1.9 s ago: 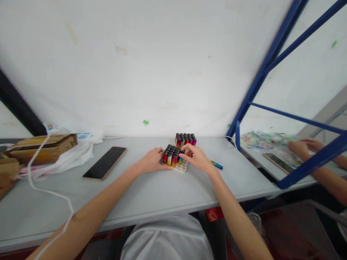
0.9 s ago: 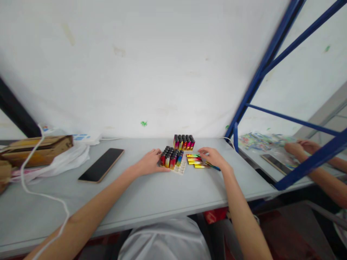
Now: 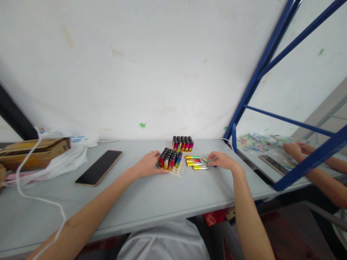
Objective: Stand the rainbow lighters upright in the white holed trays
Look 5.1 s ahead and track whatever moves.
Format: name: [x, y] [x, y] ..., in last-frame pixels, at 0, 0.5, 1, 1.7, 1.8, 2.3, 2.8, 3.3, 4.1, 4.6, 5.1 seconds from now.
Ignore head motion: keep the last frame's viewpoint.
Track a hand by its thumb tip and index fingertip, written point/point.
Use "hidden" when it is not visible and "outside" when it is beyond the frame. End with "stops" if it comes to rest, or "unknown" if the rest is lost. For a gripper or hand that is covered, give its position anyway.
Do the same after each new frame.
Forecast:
yellow-gold rainbow lighter: [201, 168] [198, 164] [190, 153] [184, 155] [183, 155] [184, 161] [178, 165] stops
right hand: [207, 165]/[207, 162] [202, 165]/[201, 162] [190, 148]/[187, 147] [180, 149]/[188, 159] [179, 150]/[187, 159] [178, 152]/[181, 157] [176, 163]/[176, 158] [175, 164]/[177, 160] [188, 154]/[191, 159] [208, 157]/[207, 155] [211, 166]/[212, 165]

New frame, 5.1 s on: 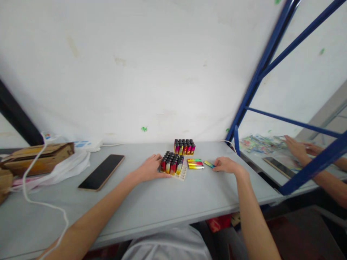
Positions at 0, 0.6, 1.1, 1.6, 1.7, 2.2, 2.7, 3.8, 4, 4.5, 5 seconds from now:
blue rainbow lighter: [210, 165] [213, 151] [200, 147] [188, 158] [189, 158] [186, 164] [178, 172] stops
green rainbow lighter: [194, 160] [194, 160] [194, 160] [194, 160] [194, 160] [194, 160] [194, 160] [194, 160] [194, 160] [193, 161] [196, 150]
right hand: [214, 170]/[214, 168] [215, 147]/[214, 148] [200, 140]/[196, 146] [186, 147]/[190, 162] [186, 146]/[190, 161] [182, 157]/[182, 159] [177, 167]/[182, 166] [178, 164]/[184, 162] [195, 154]/[196, 156] [195, 163]/[196, 164] [196, 149]/[197, 149]

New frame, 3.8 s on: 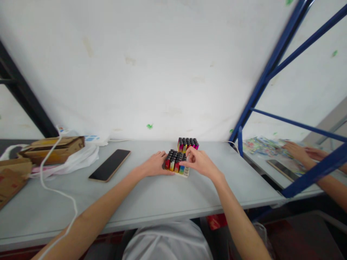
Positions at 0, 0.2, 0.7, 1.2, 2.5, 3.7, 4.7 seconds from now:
green rainbow lighter: [197, 158] [197, 158] [195, 159] [199, 148] hidden [189, 159] [187, 161]
right hand: [181, 161]/[187, 159] [199, 152]/[199, 155] [198, 161]/[198, 162] [200, 147]/[201, 148] unknown

